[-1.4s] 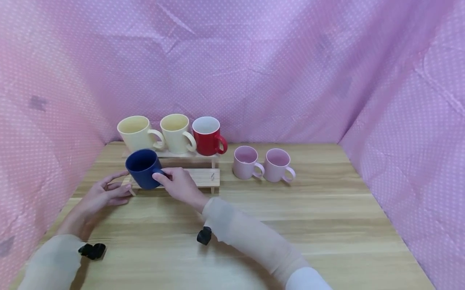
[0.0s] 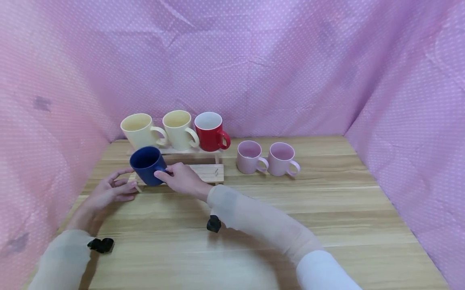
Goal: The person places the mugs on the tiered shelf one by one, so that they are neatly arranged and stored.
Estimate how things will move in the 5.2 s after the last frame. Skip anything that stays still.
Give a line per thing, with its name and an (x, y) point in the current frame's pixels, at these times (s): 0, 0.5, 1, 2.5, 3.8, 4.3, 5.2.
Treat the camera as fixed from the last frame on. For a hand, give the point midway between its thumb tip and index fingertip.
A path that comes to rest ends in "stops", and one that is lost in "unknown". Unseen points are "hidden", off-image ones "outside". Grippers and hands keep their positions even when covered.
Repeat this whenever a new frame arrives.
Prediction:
pink mug: (280, 159) (280, 159) (280, 159) (281, 159) (280, 159) (282, 158) (286, 149)
right hand: (153, 180) (167, 175) (217, 166) (291, 166) (288, 168) (288, 169) (294, 163)

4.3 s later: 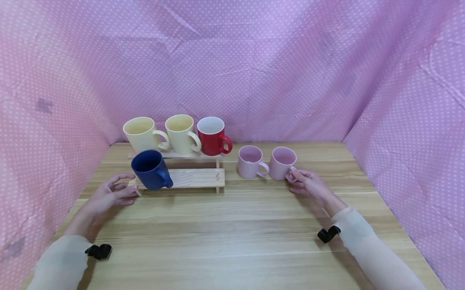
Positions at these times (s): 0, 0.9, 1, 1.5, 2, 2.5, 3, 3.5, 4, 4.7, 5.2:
pink mug: (283, 163) (287, 154) (286, 150) (262, 154) (228, 165) (199, 170) (188, 169) (183, 169) stops
right hand: (288, 173) (295, 167) (296, 165) (278, 171) (241, 177) (209, 179) (196, 176) (193, 176) (188, 178) (187, 178) (192, 179)

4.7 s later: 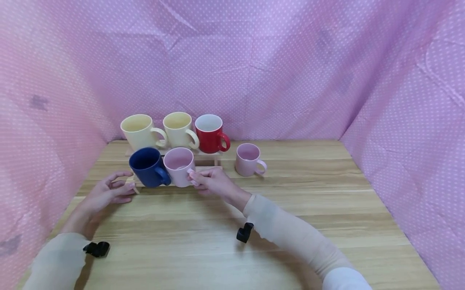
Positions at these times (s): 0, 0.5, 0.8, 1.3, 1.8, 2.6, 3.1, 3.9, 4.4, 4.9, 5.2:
right hand: (184, 176) (189, 177) (213, 170) (264, 155) (266, 166) (257, 166) (256, 167) (257, 169) (255, 170) (255, 173) (257, 175)

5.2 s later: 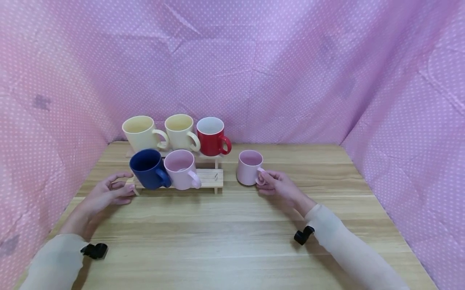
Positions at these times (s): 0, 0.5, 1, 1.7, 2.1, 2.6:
pink mug: (249, 168) (243, 169) (224, 172) (212, 168) stops
right hand: (258, 178) (254, 180) (236, 181) (223, 178) (220, 180) (220, 181)

